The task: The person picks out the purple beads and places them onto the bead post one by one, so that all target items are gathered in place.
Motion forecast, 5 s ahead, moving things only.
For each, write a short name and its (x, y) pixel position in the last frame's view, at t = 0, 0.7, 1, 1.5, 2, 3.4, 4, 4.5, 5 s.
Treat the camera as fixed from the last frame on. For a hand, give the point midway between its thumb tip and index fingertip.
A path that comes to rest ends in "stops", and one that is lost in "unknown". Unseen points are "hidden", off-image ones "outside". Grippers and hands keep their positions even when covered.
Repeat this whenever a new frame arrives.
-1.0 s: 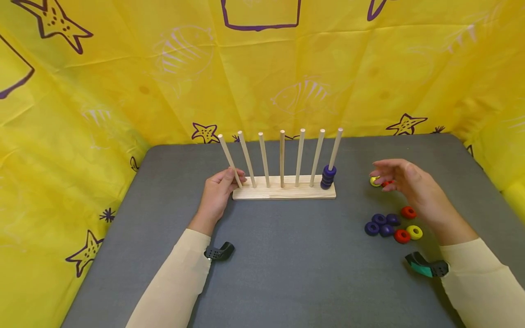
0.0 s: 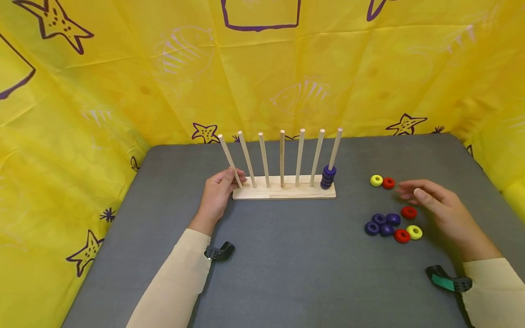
purple bead: (393, 220) (392, 216) (394, 209) (394, 207) (397, 203) (375, 163) (355, 137) (345, 130) (340, 127)
right hand: (408, 190) (391, 209) (391, 207) (389, 206) (393, 202) (372, 165) (351, 139) (342, 131) (336, 128)

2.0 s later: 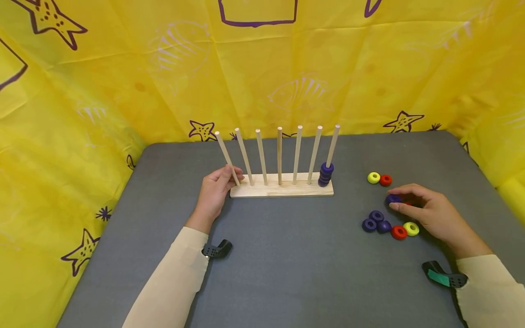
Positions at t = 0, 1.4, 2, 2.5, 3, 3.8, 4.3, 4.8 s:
purple bead: (394, 200) (372, 161) (353, 134) (343, 127) (339, 124) (328, 162) stops
right hand: (390, 200) (369, 163) (349, 136) (339, 128) (334, 125) (336, 125) (357, 117) (370, 134)

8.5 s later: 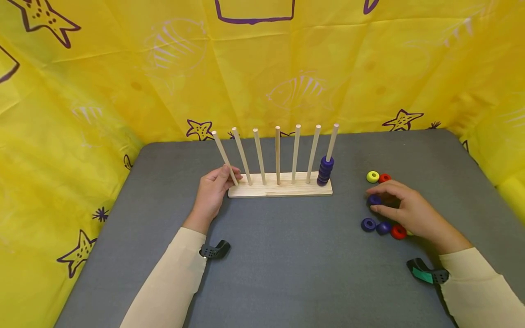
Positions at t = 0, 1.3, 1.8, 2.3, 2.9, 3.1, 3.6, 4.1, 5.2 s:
purple bead: (374, 201) (374, 189) (372, 181) (370, 168) (360, 141) (352, 133) (339, 127) (336, 125) (329, 157)
right hand: (369, 202) (370, 193) (368, 185) (366, 173) (355, 145) (346, 135) (333, 128) (331, 125) (337, 123)

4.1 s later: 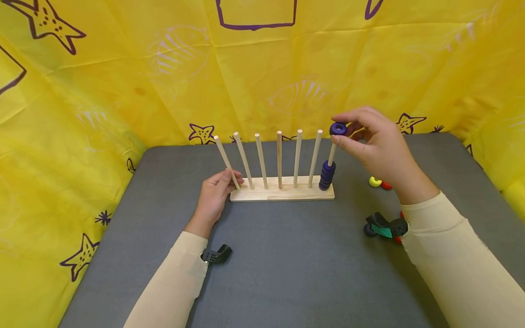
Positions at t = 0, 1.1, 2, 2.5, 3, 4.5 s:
purple bead: (338, 129) (330, 161) stops
right hand: (332, 129) (339, 127) (369, 137) (377, 154) (379, 169) (362, 214)

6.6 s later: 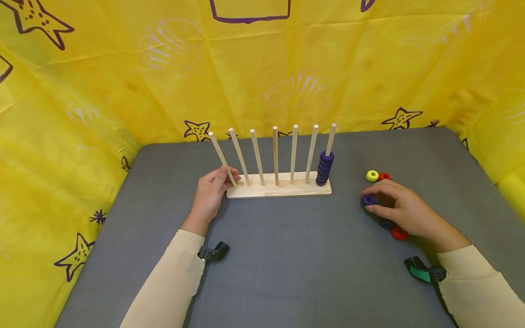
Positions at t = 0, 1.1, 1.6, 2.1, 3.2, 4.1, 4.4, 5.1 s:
purple bead: (369, 200) (372, 190) (371, 186) (368, 175) (349, 135) (333, 122) (335, 124) (328, 151)
right hand: (363, 203) (367, 194) (366, 191) (362, 179) (343, 137) (326, 123) (327, 123) (331, 123)

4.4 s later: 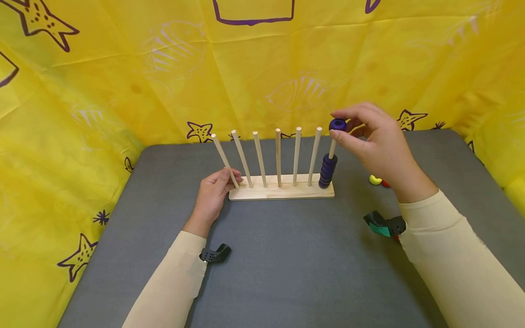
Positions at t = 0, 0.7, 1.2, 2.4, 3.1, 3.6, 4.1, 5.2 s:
purple bead: (338, 126) (332, 153) stops
purple bead: (391, 226) (391, 226) (391, 226) (391, 226) (391, 226) (391, 226) (389, 223) (391, 203)
right hand: (330, 125) (334, 125) (343, 130) (391, 174) (398, 188) (382, 209) (381, 217) (387, 204)

